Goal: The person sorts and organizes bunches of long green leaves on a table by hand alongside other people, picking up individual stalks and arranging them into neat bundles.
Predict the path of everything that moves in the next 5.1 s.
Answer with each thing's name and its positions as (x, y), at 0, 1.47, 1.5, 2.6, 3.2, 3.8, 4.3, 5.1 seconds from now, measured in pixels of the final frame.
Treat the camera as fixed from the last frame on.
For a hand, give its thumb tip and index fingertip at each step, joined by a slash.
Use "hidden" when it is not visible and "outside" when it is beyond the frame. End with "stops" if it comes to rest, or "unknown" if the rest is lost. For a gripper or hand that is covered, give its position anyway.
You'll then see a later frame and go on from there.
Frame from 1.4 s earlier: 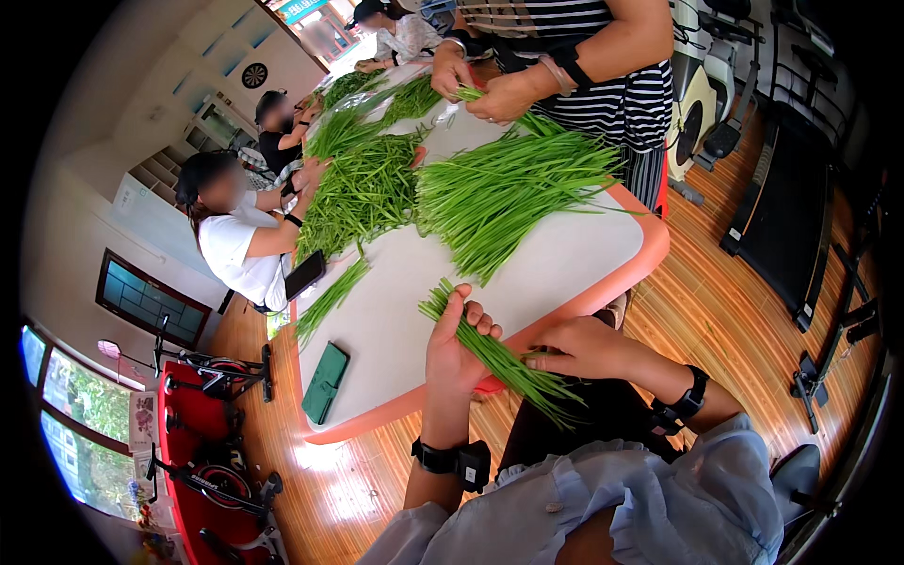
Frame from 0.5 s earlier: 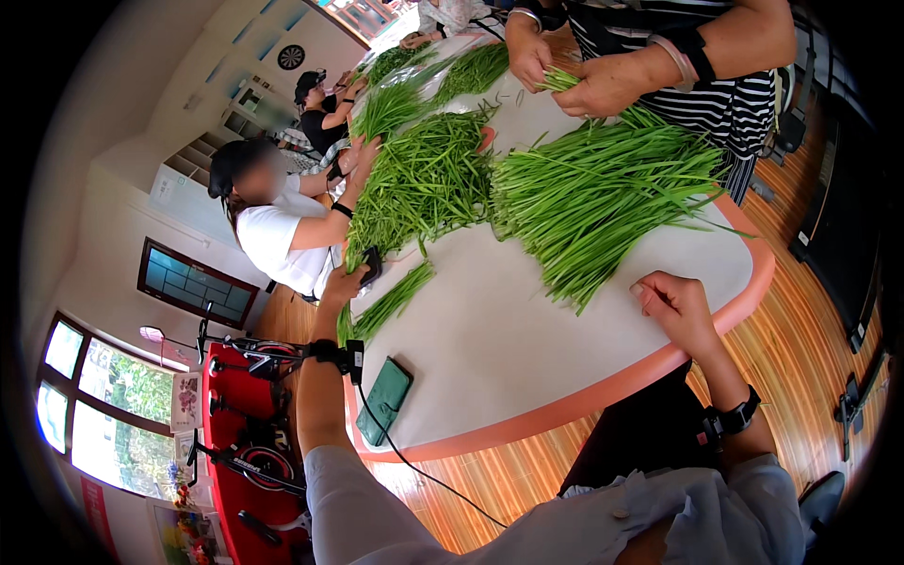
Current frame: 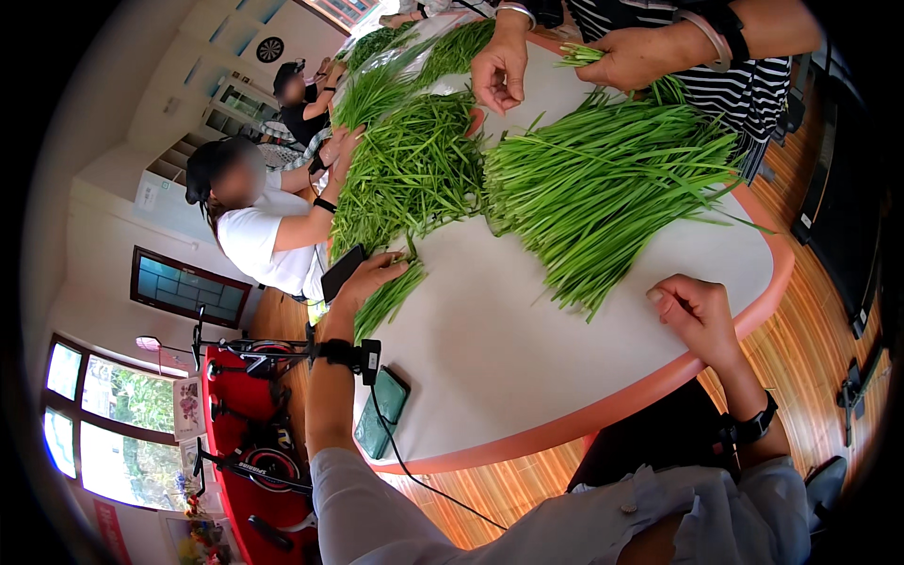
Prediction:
bunch of green chives: hidden hidden hidden (543, 378) (536, 374) (536, 361) (534, 368) (530, 372)
left hand: (405, 268)/(402, 257) (536, 300)/(554, 292) (540, 301)/(559, 292) (500, 275)/(519, 269) (511, 283)/(523, 267) (488, 271)/(505, 268) (493, 272)/(511, 265) (508, 284)/(527, 268)
right hand: (659, 295)/(662, 299) (596, 255)/(592, 249) (596, 245)/(592, 239) (599, 244)/(595, 236) (573, 242)/(574, 233) (589, 346)/(599, 342) (588, 240)/(585, 235) (543, 296)/(551, 290)

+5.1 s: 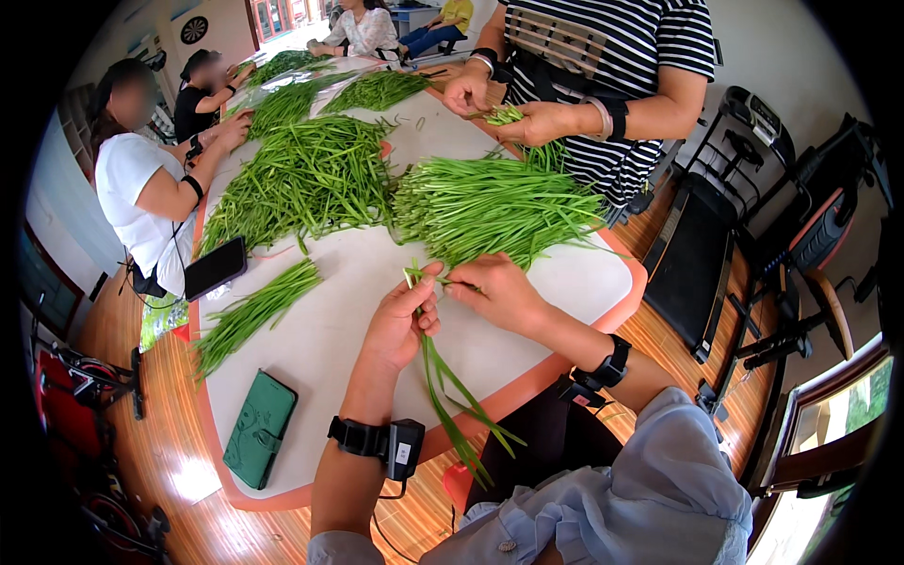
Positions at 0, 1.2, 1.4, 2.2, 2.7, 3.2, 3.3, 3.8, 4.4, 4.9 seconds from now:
left hand: (425, 276)/(436, 269) (417, 273)/(428, 267) (411, 270)/(426, 270) (404, 266)/(420, 272) (417, 270)/(431, 267) (398, 266)/(412, 269) (399, 266)/(413, 268) (410, 272)/(424, 271) (409, 271)/(423, 270) (400, 271)/(413, 272)
right hand: (455, 290)/(460, 287) (457, 273)/(456, 265) (439, 298)/(440, 292) (485, 265)/(484, 262) (444, 279)/(445, 270) (502, 337)/(491, 334) (514, 314)/(507, 310) (491, 265)/(490, 262) (447, 295)/(446, 285) (507, 275)/(506, 269)

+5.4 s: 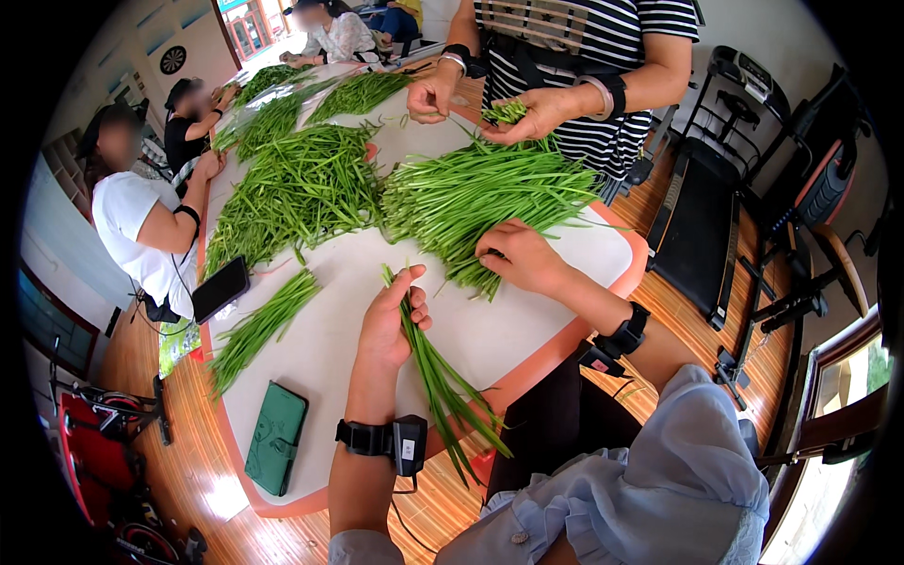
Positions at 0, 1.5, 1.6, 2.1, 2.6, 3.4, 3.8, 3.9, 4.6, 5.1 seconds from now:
left hand: (404, 271)/(420, 271) (407, 271)/(419, 268) (410, 273)/(420, 269) (414, 277)/(421, 266) (398, 274)/(402, 263) (390, 266)/(407, 257) (398, 268)/(412, 263) (392, 268)/(407, 263) (430, 283)/(442, 285) (429, 285)/(441, 287)
right hand: (488, 260)/(485, 256) (489, 263)/(485, 260) (488, 262)/(486, 260) (461, 256)/(461, 251) (448, 246)/(443, 237) (422, 287)/(416, 281) (431, 290)/(426, 298) (430, 299)/(426, 309) (436, 239)/(422, 244) (473, 249)/(472, 248)

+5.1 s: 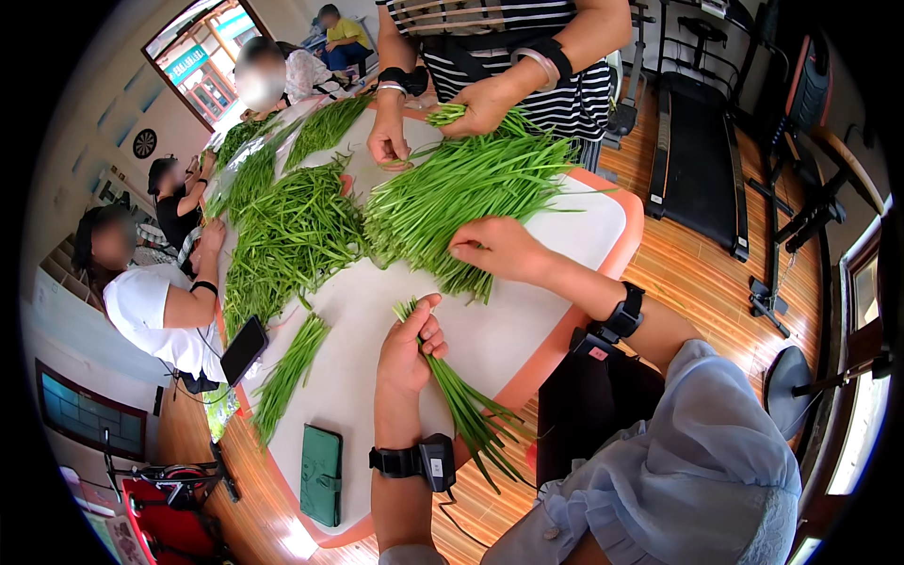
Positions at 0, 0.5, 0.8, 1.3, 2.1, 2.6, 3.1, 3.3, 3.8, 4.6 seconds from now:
bunch of green chives: (451, 386) (449, 384) (455, 384) (456, 381) (445, 357) (450, 365) stops
left hand: (425, 301)/(439, 299) (404, 293)/(424, 297) (412, 294)/(426, 296) (416, 296)/(423, 284) (370, 298)/(380, 289) (394, 294)/(405, 284) (408, 294)/(414, 280) (406, 295)/(414, 280) (398, 293)/(411, 284) (399, 291)/(411, 279)
right hand: (459, 255)/(459, 253) (501, 267)/(489, 266) (498, 275)/(492, 271) (444, 271)/(442, 264) (502, 263)/(499, 259) (501, 261)/(495, 255) (493, 243)/(490, 237) (475, 248)/(472, 242) (433, 291)/(430, 283) (436, 291)/(436, 285)

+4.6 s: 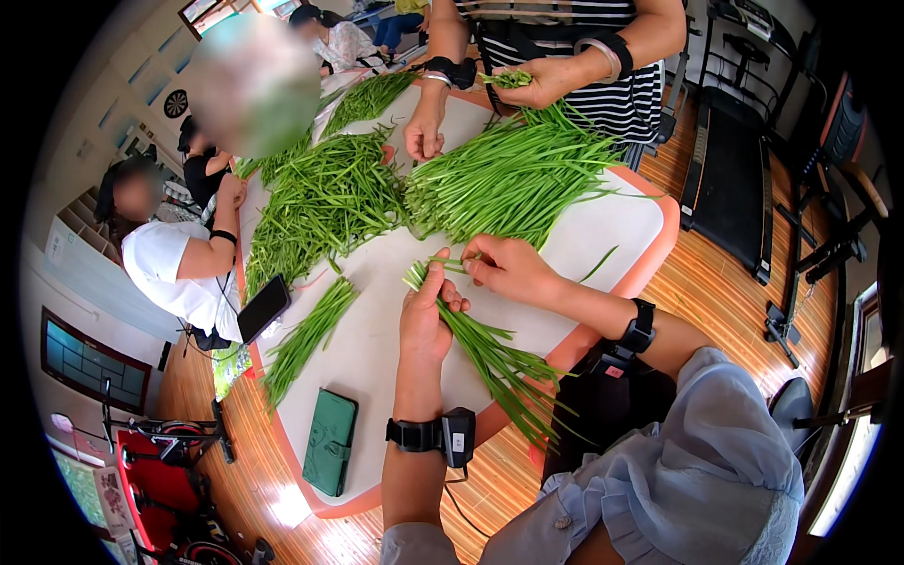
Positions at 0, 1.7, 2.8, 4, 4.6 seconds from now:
bunch of green chives: (479, 342) (493, 341) (449, 349) (475, 378) (495, 393)
left hand: (434, 263)/(447, 253) (434, 269)/(445, 267) (421, 261)/(432, 253) (478, 279)/(489, 289) (390, 324)/(405, 317)
right hand: (472, 267)/(472, 261) (535, 257)/(530, 255) (503, 269)/(507, 267) (434, 284)/(432, 289) (549, 262)/(545, 273)

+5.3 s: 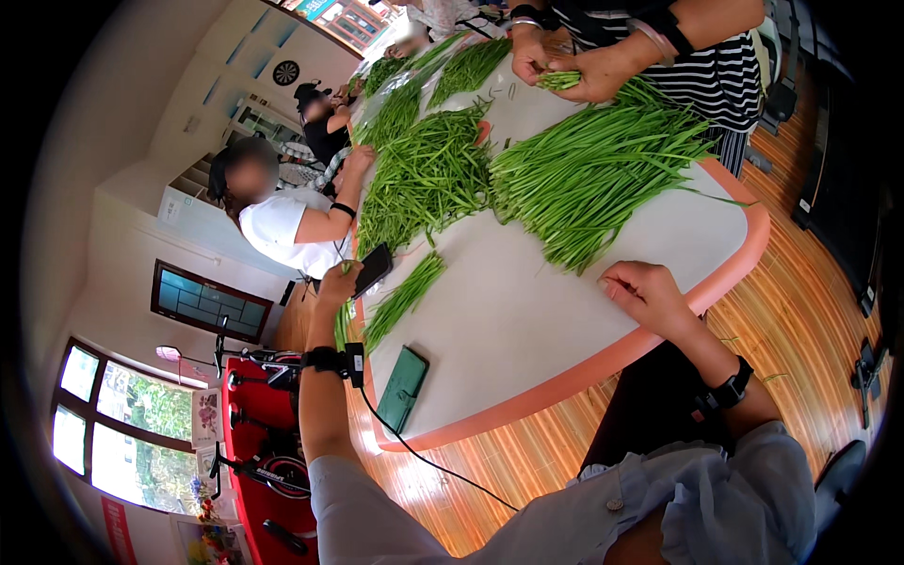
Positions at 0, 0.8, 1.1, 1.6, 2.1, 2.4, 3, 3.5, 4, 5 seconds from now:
bunch of green chives: (343, 314) (409, 284) (411, 284) (409, 295) (394, 299) stops
left hand: (356, 265)/(362, 267) (450, 265)/(435, 243) (452, 256)/(438, 249) (442, 248)/(438, 258) (432, 240)/(428, 248) (451, 253)/(453, 236) (575, 283)/(596, 275) (577, 289)/(600, 282) (561, 277)/(581, 269) (566, 280)/(579, 278)
right hand: (608, 285)/(610, 282) (615, 279)/(619, 279) (617, 279)/(619, 280) (616, 278)/(619, 278) (617, 278)/(620, 277) (618, 278)/(620, 276) (620, 277)/(624, 277) (622, 272)/(627, 273) (618, 276)/(622, 274) (551, 270)/(545, 258)

